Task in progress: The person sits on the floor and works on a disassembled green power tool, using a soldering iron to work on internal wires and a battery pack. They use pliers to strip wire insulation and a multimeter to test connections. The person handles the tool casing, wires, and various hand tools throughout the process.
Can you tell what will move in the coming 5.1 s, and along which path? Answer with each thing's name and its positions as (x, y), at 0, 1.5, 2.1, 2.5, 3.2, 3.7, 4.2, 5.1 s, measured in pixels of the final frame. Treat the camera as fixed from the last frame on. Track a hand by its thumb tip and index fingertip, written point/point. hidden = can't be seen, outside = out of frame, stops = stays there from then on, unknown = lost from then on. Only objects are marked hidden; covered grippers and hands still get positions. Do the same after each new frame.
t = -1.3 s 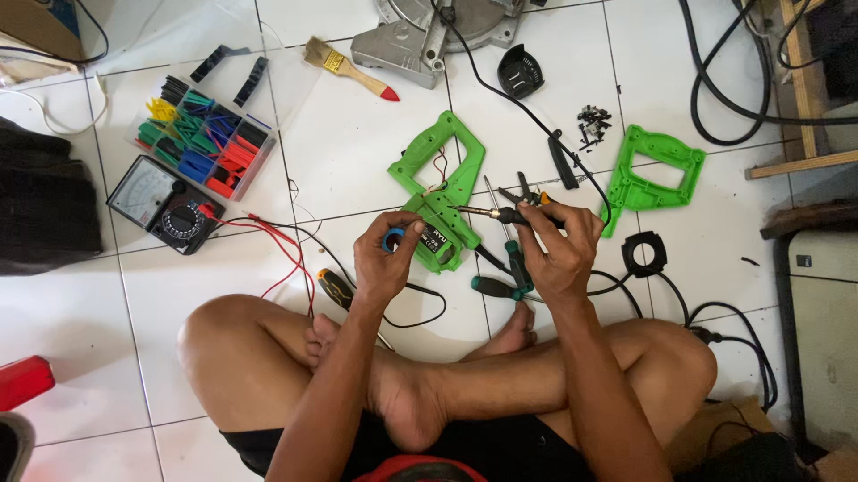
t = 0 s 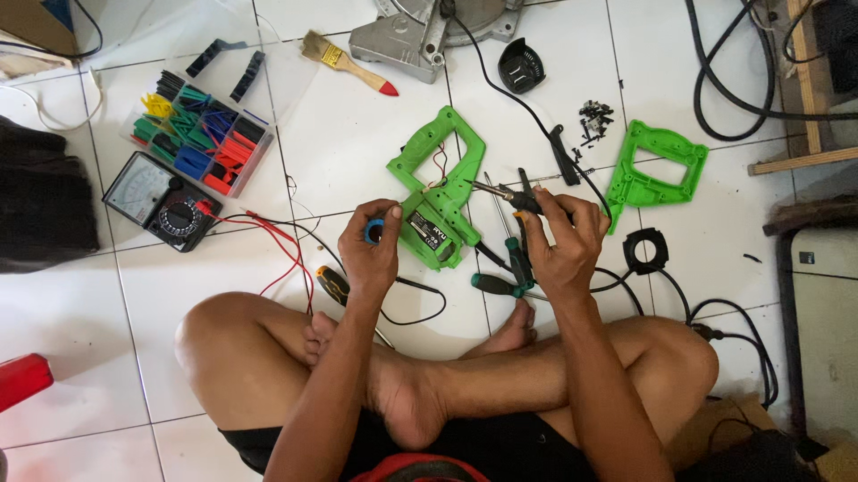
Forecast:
black soldering iron: (519, 201) (490, 197) stops
blue solder wire spool: (375, 232) (387, 187) stops
left hand: (391, 207)/(393, 203) (409, 182)/(405, 183) stops
right hand: (527, 206)/(534, 189) (497, 208)/(497, 191) stops

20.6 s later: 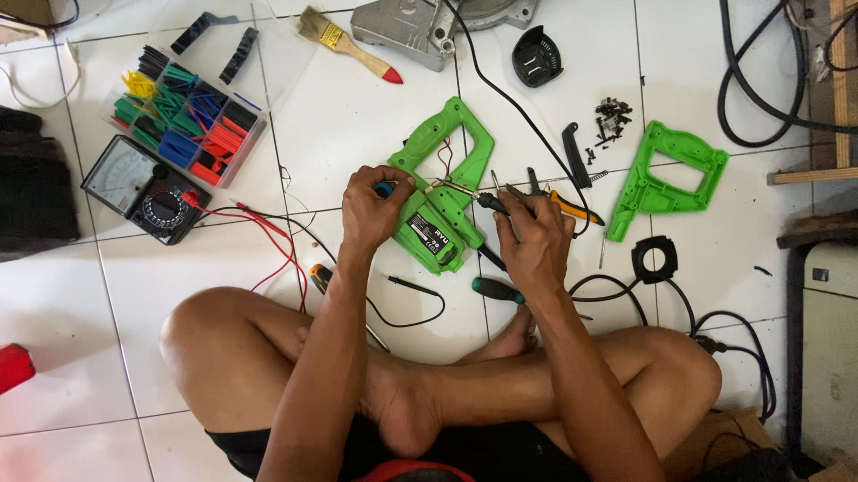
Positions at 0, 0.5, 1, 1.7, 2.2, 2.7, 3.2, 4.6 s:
black soldering iron: (492, 202) (512, 192) (582, 169) (465, 227) (457, 245) (464, 255) (474, 265) (473, 265)
blue solder wire spool: (383, 189) (343, 195) (328, 206) (340, 215) stops
yellow and black wire stripper pliers: (540, 194) (540, 194) (540, 194) (541, 205) (550, 206) (550, 249) (539, 247) (539, 246)
left hand: (413, 181)/(409, 183) (360, 183)/(358, 183) (328, 180)/(306, 174) (472, 253)/(475, 238) (450, 262)/(459, 255) (456, 268)/(463, 256) (468, 276)/(471, 263) (465, 277)/(469, 271)
right hand: (497, 213)/(500, 194) (512, 203)/(519, 182) (586, 196)/(596, 173) (573, 219)/(569, 204) (576, 219)/(577, 206) (569, 257)/(586, 240) (560, 255)/(576, 240) (560, 254)/(572, 238)

